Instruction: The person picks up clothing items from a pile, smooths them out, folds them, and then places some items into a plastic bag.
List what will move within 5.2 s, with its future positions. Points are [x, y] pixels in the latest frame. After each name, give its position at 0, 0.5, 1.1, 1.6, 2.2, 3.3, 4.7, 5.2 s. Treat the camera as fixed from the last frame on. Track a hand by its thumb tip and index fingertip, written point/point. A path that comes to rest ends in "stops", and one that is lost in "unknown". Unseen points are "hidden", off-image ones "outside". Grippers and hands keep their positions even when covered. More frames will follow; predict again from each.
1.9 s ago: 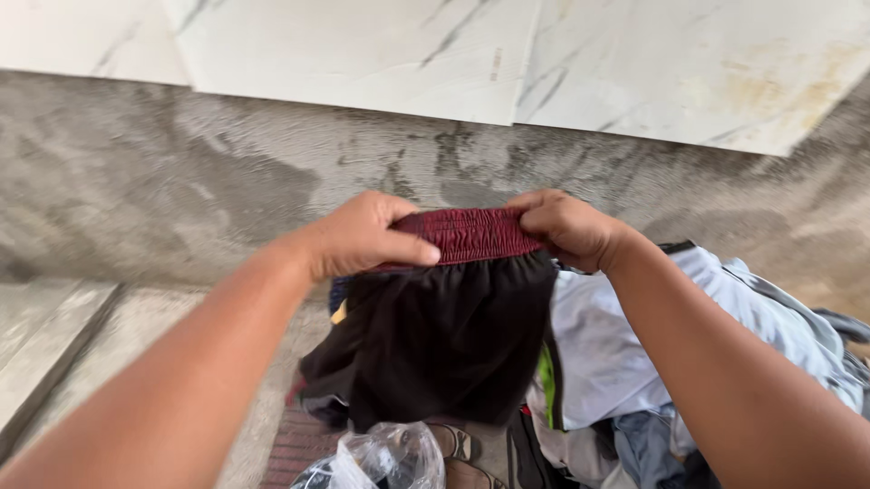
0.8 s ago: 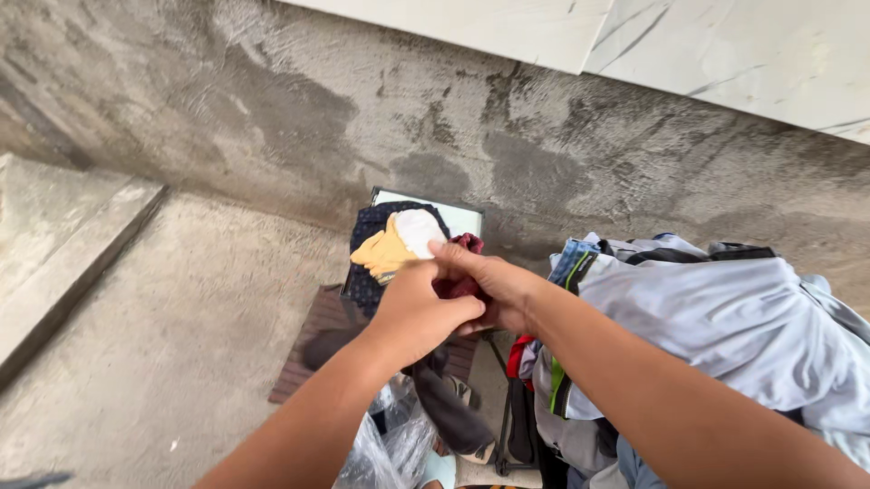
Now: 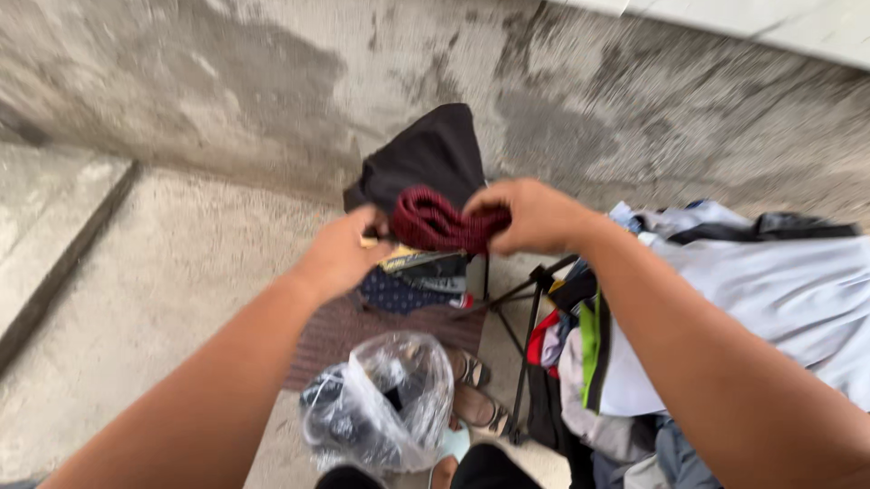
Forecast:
black shorts with maroon waistband: [428, 183] [410, 205] [412, 230] stops
pale grey shirt with green and black trim: [734, 299] [734, 299] [737, 321] [786, 328] [683, 344] [380, 251] [316, 365] [291, 390]
left hand: [390, 244]/[381, 227] [404, 243]/[404, 208] [525, 286]/[527, 252] [688, 334]/[687, 248] [647, 356]/[666, 342] [59, 90]/[139, 94] [99, 288]/[113, 234] [107, 283]/[100, 281]
right hand: [495, 243]/[469, 215] [431, 221]/[429, 197] [669, 283]/[709, 272] [811, 356]/[781, 329] [772, 372]/[710, 362] [754, 205]/[708, 182] [598, 329]/[616, 275] [533, 364]/[539, 341]

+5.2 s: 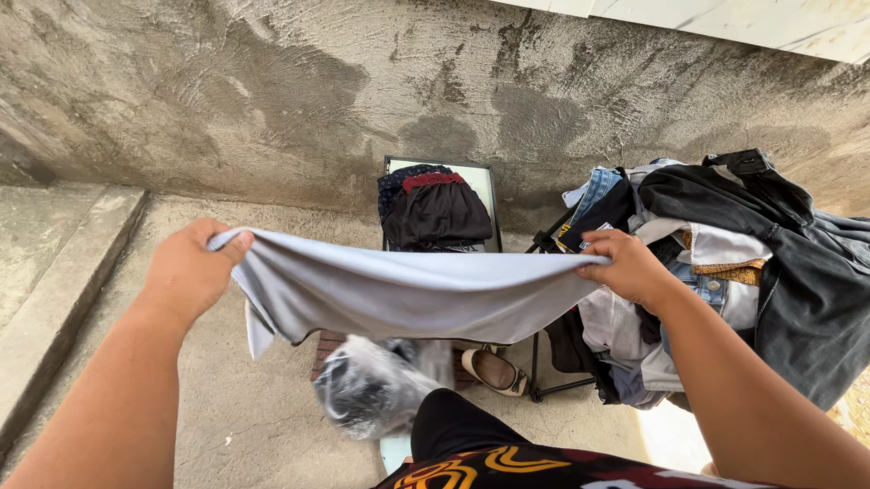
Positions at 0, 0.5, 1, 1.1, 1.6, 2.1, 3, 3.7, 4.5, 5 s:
pale grey shirt with green and black trim: [421, 292] [418, 234] [483, 188] [484, 197] [469, 115] [443, 189] [458, 201] stops
dark grey jeans: [795, 272] [795, 272] [795, 272] [795, 272] [795, 272] [795, 272] [795, 272] [808, 198] [577, 284] [634, 353]
left hand: [246, 240]/[232, 245] [245, 170]/[249, 181] [419, 218]/[398, 210] [440, 214]/[427, 214] [433, 153]/[417, 148] [427, 202]/[400, 177] [626, 236]/[622, 222] [689, 133]/[710, 176] [611, 223]/[643, 235] [500, 313]/[484, 324]
right hand: [581, 271]/[580, 254] [581, 160]/[562, 182] [508, 168]/[502, 152] [519, 143]/[519, 130] [534, 143]/[539, 133] [466, 190]/[470, 170] [783, 218]/[846, 242] [772, 224]/[802, 201] [633, 313]/[633, 281] [814, 345]/[798, 310]

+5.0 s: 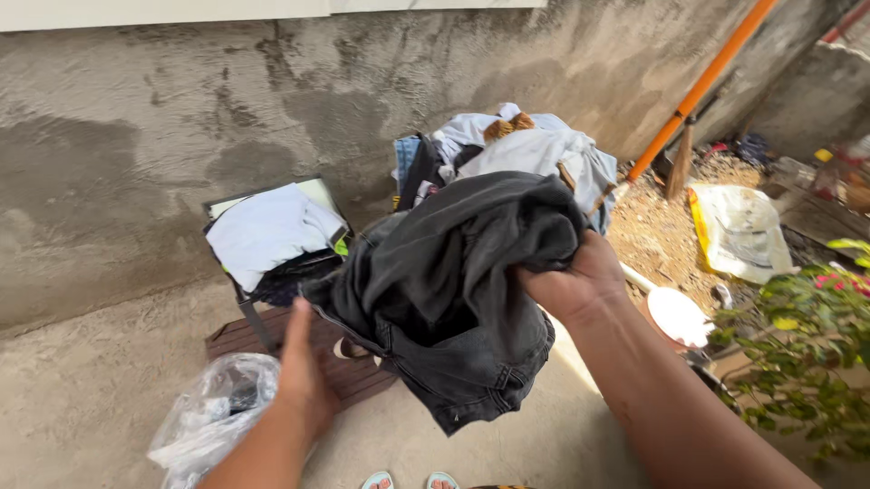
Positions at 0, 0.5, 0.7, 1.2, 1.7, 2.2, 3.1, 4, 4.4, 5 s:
dark grey jeans: [455, 285] [630, 290] [634, 302] [517, 355] [515, 363] [473, 405] [450, 406] [483, 366] [486, 366] [559, 378]
left hand: [314, 306]/[323, 328] [522, 398]/[475, 406] [500, 352]/[473, 372] [478, 304]/[482, 302] [567, 347]/[569, 344] [376, 321]/[360, 318] [420, 315]/[441, 335] [365, 419]/[352, 395] [324, 333]/[297, 300] [494, 261]/[480, 240]
right hand: [556, 208]/[531, 185] [807, 196]/[787, 188] [838, 228]/[818, 212] [601, 349]/[593, 334] [493, 299]/[481, 295] [503, 334]/[483, 328] [621, 351]/[613, 357] [585, 268]/[583, 263] [620, 271]/[592, 243] [504, 282]/[494, 256]

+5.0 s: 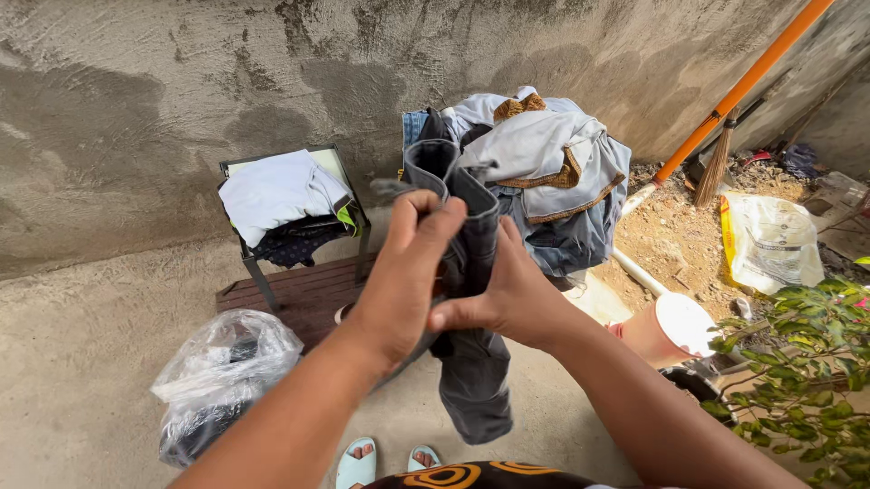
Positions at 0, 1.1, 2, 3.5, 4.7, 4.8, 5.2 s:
dark grey jeans: [465, 299] [369, 373] [390, 327] [244, 148] [260, 182] stops
left hand: [451, 216]/[449, 204] [319, 345]/[325, 344] [268, 272]/[266, 280] [133, 182]/[156, 198] [276, 236]/[234, 204] [276, 234]/[233, 199] [333, 227]/[301, 189]
right hand: [471, 247]/[467, 224] [438, 357]/[428, 351] [418, 280]/[413, 257] [311, 146]/[306, 157] [286, 239]/[281, 194] [293, 232]/[291, 188] [508, 173]/[565, 161]

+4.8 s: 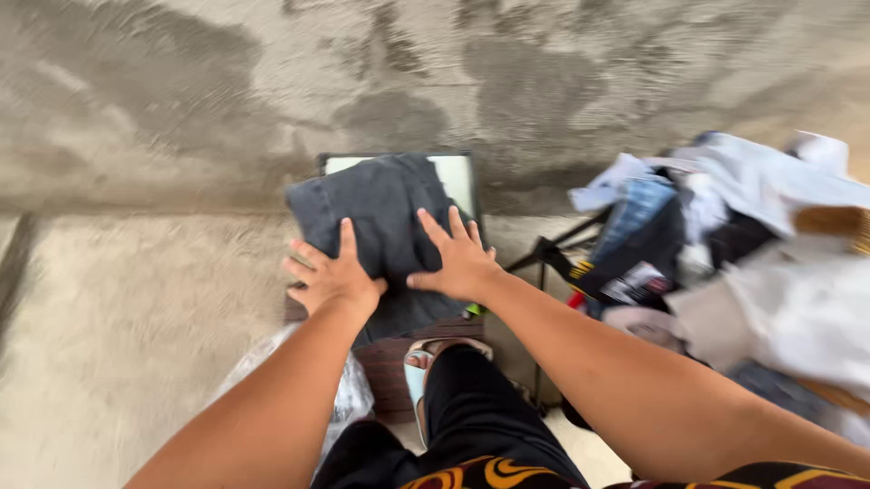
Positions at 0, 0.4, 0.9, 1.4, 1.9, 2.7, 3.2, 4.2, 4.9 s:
white shorts with gold waistband: [795, 299] [795, 299] [718, 312] [615, 355] [477, 365] [390, 380] [369, 141] [390, 257] [385, 262]
left hand: [391, 286]/[341, 219] [488, 335]/[448, 255] [615, 241]/[633, 282] [685, 378]/[693, 340] outside/[424, 359] [311, 292]/[349, 352] [277, 34]/outside [358, 321]/[332, 251] [369, 341]/[321, 307]
right hand: [416, 289]/[423, 212] [797, 287]/outside [678, 384]/[659, 360] [741, 342]/[719, 238] [626, 347]/[558, 251] [304, 390]/[357, 284] [468, 5]/outside [432, 262]/[431, 196] [439, 261]/[457, 216]

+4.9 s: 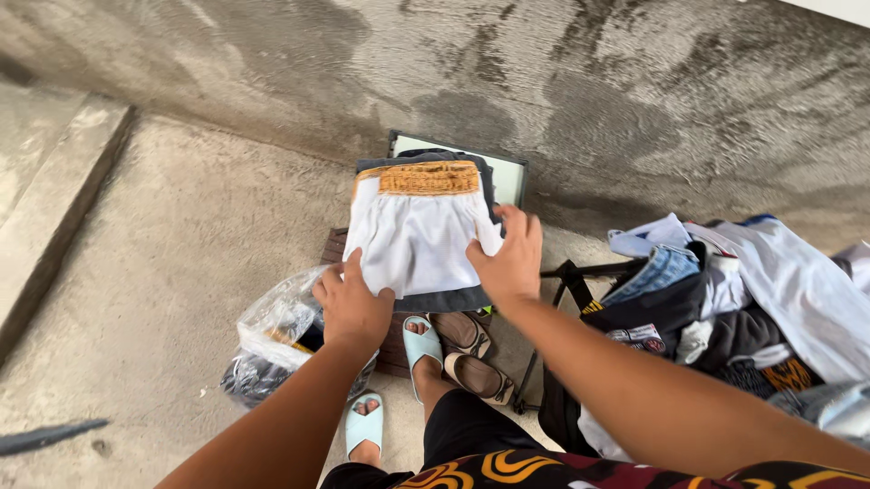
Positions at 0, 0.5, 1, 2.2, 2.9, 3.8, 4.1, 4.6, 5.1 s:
dark grey jeans: [442, 300] [483, 281] [348, 289] outside [256, 385] outside [231, 488] [272, 424] [311, 374]
white shorts with gold waistband: [421, 228] [441, 208] [418, 148] [320, 401] [359, 305] [349, 396] [324, 404] [365, 348] [388, 321]
clear plastic bag of clothes: [285, 342] [285, 342] [285, 342] [285, 342] [306, 372] [253, 418] [263, 419] [303, 403] [317, 391]
left hand: [388, 295]/[355, 252] [378, 322]/[368, 301] [264, 292]/[292, 296] [273, 361]/[296, 347] [253, 365]/[261, 350] [217, 417]/[206, 366] [226, 420]/[235, 382] [227, 406]/[240, 366] [244, 377]/[250, 349]
right hand: [472, 244]/[501, 208] [453, 235]/[445, 254] [440, 174]/[435, 164] [340, 411]/[332, 387] [379, 311]/[378, 283] [337, 385]/[334, 370] [324, 374]/[318, 359] [358, 327]/[358, 313] [389, 300]/[400, 284]

